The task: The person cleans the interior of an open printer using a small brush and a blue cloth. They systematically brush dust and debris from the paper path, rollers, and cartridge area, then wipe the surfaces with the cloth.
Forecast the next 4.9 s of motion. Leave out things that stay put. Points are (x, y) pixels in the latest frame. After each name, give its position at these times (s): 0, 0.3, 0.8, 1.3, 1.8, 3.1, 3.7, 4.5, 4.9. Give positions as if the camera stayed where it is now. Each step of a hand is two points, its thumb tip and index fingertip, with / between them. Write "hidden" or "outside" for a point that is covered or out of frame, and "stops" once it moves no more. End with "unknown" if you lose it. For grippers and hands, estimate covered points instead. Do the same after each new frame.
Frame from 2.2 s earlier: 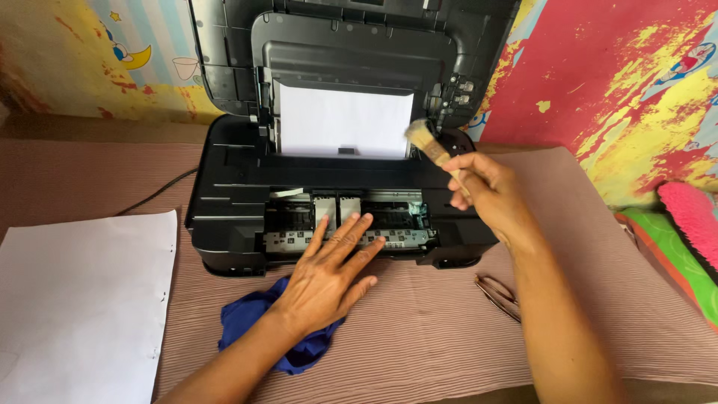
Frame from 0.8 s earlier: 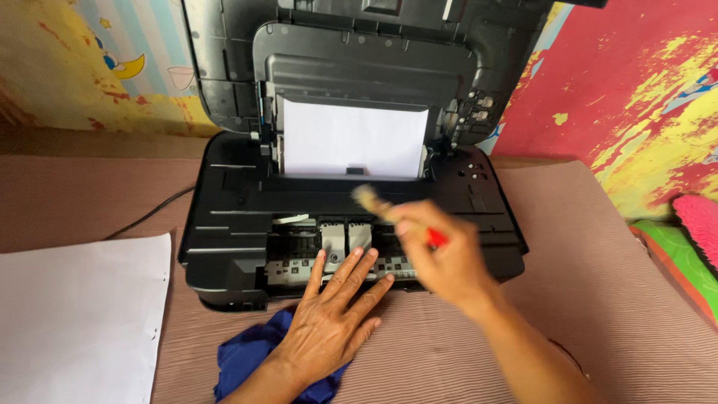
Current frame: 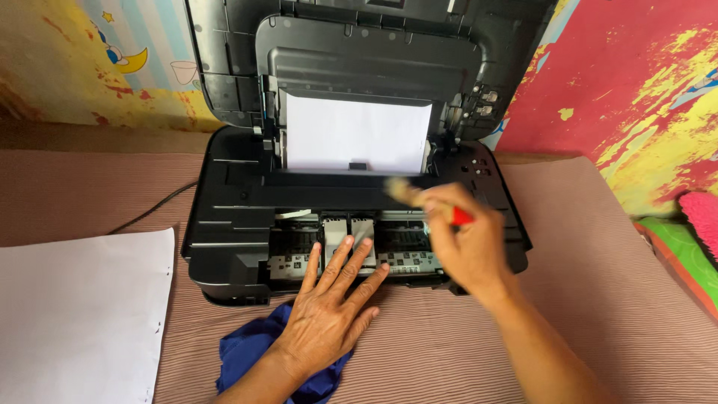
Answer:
small wooden brush with red handle tip: (429, 202) (412, 205) (490, 171) (476, 142) (485, 157) (500, 146) (499, 155) (510, 126) (495, 158)
left hand: (378, 311)/(386, 267) (380, 306)/(387, 262) (416, 243)/(395, 194) (408, 251)/(389, 199) stops
right hand: (430, 207)/(422, 201) (422, 211)/(414, 201) (495, 163)/(487, 167) (485, 141)/(479, 137) (488, 148)/(480, 151) (508, 139)/(503, 141) (504, 144)/(500, 146) (508, 133)/(514, 121) (501, 149)/(498, 152)

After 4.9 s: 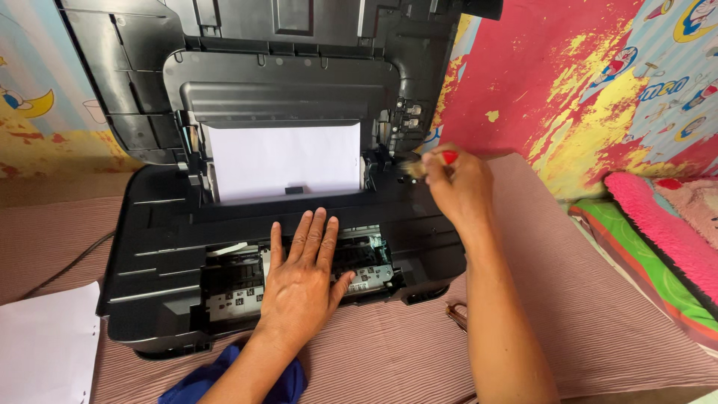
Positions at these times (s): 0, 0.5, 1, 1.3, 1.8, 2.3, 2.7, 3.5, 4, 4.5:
small wooden brush with red handle tip: (429, 165) (434, 164) (438, 165) (444, 162) (418, 165) (443, 157) (456, 175) (465, 204) (473, 230) (473, 236)
left hand: (354, 271)/(330, 219) (352, 271)/(330, 218) (353, 271)/(331, 219) (353, 272)/(331, 220) (352, 271)/(330, 220) (352, 272)/(330, 220) (352, 272)/(330, 220) (354, 274)/(333, 220) (395, 343)/(395, 284) (393, 357)/(395, 298)
right hand: (432, 156)/(431, 158) (441, 153)/(445, 149) (441, 146)/(447, 151) (445, 143)/(450, 148) (430, 148)/(429, 151) (448, 141)/(451, 146) (462, 146)/(465, 165) (459, 166)/(467, 182) (473, 198)/(476, 214) (475, 210)/(479, 228)

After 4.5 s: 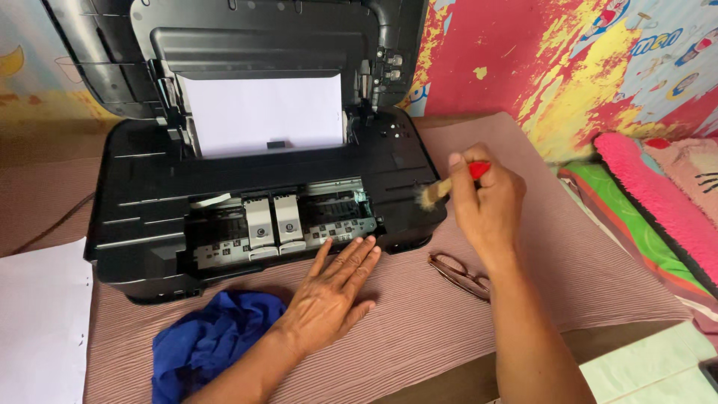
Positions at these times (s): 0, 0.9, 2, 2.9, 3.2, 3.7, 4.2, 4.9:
small wooden brush with red handle tip: (450, 184) (443, 185) (411, 150) (208, 181) (179, 171) (125, 142) (123, 115) (104, 117)
left hand: (373, 304)/(375, 248) (373, 306)/(381, 251) (275, 246)/(240, 198) (173, 243)/(109, 206) (171, 244)/(109, 207) (173, 244)/(107, 205) (175, 246)/(111, 207) (85, 232)/(35, 194)
right hand: (453, 157)/(456, 177) (455, 165)/(451, 178) (419, 135)/(419, 143) (224, 158)/(224, 170) (191, 149)/(197, 159) (120, 119)/(136, 130) (107, 91)/(126, 97) (96, 104)/(111, 108)

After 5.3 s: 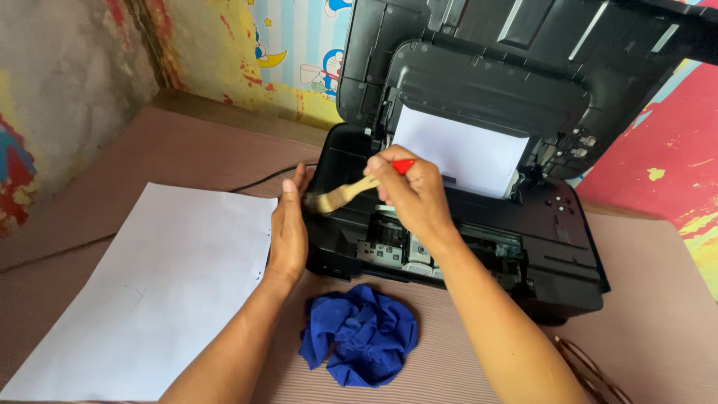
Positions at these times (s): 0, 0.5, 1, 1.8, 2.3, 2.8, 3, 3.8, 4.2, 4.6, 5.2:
small wooden brush with red handle tip: (359, 186) (361, 186) (394, 206) (389, 229) (365, 262) (404, 279) (416, 267) (513, 290) (526, 297) (518, 269) (490, 246)
left hand: (285, 182)/(301, 167) (280, 180)/(304, 166) (301, 184)/(310, 170) (317, 192)/(315, 171) (315, 191)/(316, 173) (346, 207)/(335, 177) (364, 221)/(358, 191) (407, 267)/(405, 242) (418, 282)/(418, 253) (419, 283)/(420, 256) (410, 272)/(408, 255)
right hand: (376, 160)/(369, 172) (386, 169)/(375, 179) (420, 183)/(405, 195) (408, 197)/(400, 212) (376, 250)/(374, 255) (401, 270)/(403, 277) (425, 262)/(425, 266) (526, 283)/(522, 288) (536, 288)/(536, 295) (532, 254)/(524, 259) (498, 225)/(494, 236)

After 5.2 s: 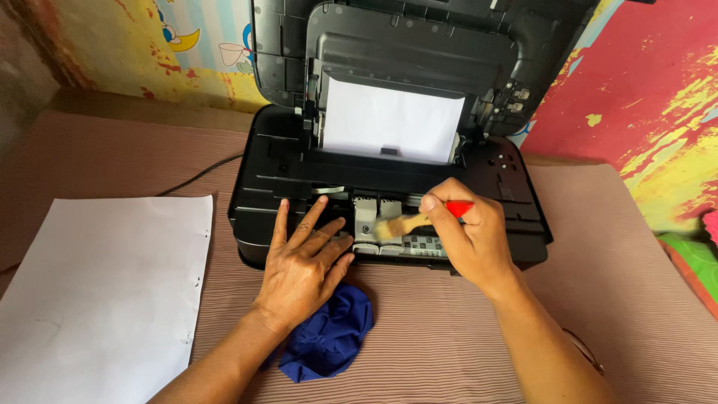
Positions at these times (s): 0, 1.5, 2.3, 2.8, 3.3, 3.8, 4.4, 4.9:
small wooden brush with red handle tip: (422, 219) (439, 219) (411, 265) (452, 242) (395, 200) (411, 183) (425, 170) (380, 161)
right hand: (426, 196)/(426, 208) (446, 203)/(448, 210) (417, 265)/(419, 267) (471, 239)/(465, 240) (405, 199)/(405, 200) (423, 168)/(417, 171) (440, 144)/(435, 156) (399, 155)/(391, 160)

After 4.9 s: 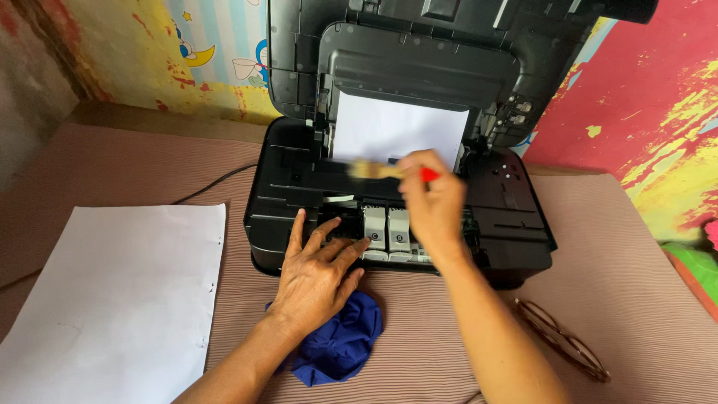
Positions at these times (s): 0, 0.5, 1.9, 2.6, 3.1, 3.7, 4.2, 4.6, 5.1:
small wooden brush with red handle tip: (392, 172) (376, 177) (403, 175) (362, 187) (334, 150) (313, 140) (314, 141) (355, 154) (379, 187)
left hand: (361, 271)/(365, 241) (361, 274)/(366, 241) (359, 271)/(364, 241) (313, 217)/(287, 182) (311, 218)/(287, 184) (311, 218)/(286, 183) (311, 218)/(286, 183) (311, 219)/(288, 184) (310, 220)/(275, 178)
right hand: (410, 167)/(402, 171) (392, 177)/(385, 179) (415, 168)/(409, 168) (381, 174)/(375, 178) (343, 136)/(340, 146) (322, 127)/(322, 133) (325, 129)/(320, 137) (364, 140)/(356, 152) (399, 177)/(391, 182)

